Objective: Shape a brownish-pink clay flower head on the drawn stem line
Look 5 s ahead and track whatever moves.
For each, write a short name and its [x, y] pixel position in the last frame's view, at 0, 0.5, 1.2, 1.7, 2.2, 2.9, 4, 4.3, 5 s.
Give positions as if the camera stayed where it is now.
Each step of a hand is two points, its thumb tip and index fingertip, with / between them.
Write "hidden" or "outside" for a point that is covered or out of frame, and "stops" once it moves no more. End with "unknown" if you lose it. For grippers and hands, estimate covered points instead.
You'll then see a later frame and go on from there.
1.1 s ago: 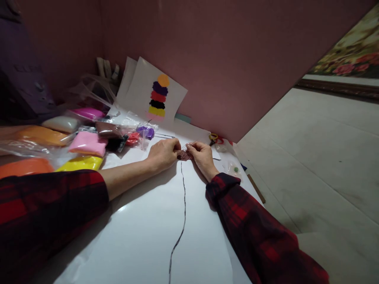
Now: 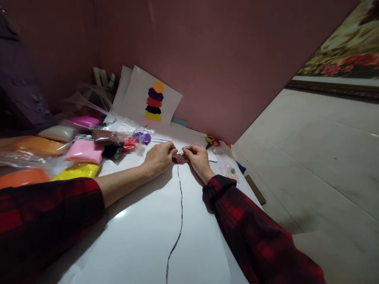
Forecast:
left hand: [174, 151]/[175, 154] [177, 152]/[175, 154] [175, 153]/[175, 154] [177, 155]/[176, 157] [177, 155]/[176, 157] [176, 154]/[176, 156] [177, 155]/[175, 156] [178, 150]/[175, 157] [181, 157]/[176, 158]

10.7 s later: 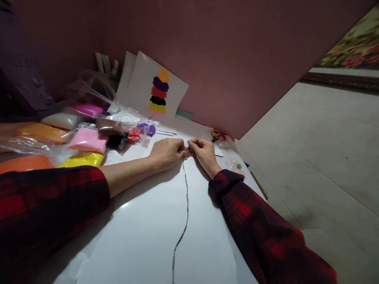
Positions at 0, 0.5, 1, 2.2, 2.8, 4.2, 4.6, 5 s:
left hand: [187, 151]/[181, 153] [187, 151]/[181, 153] [188, 151]/[181, 153] [187, 152]/[181, 154] [185, 148]/[181, 150] [188, 144]/[181, 152] [182, 141]/[180, 148] [180, 137]/[177, 142]

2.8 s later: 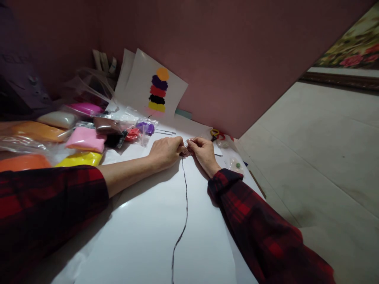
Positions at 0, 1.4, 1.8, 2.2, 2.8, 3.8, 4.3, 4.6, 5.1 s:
left hand: [184, 147]/[180, 149] [187, 143]/[180, 152] [181, 141]/[179, 147] [179, 136]/[176, 142] [181, 129]/[174, 145] [181, 137]/[176, 141] stops

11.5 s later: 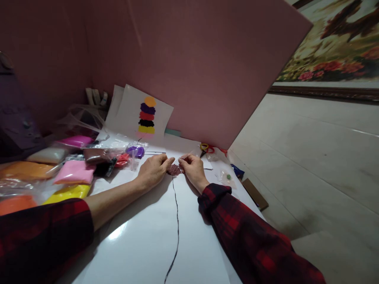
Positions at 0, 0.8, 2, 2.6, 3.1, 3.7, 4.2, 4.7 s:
left hand: [173, 158]/[166, 168] [173, 158]/[166, 168] [173, 160]/[167, 170] [166, 153]/[163, 165] stops

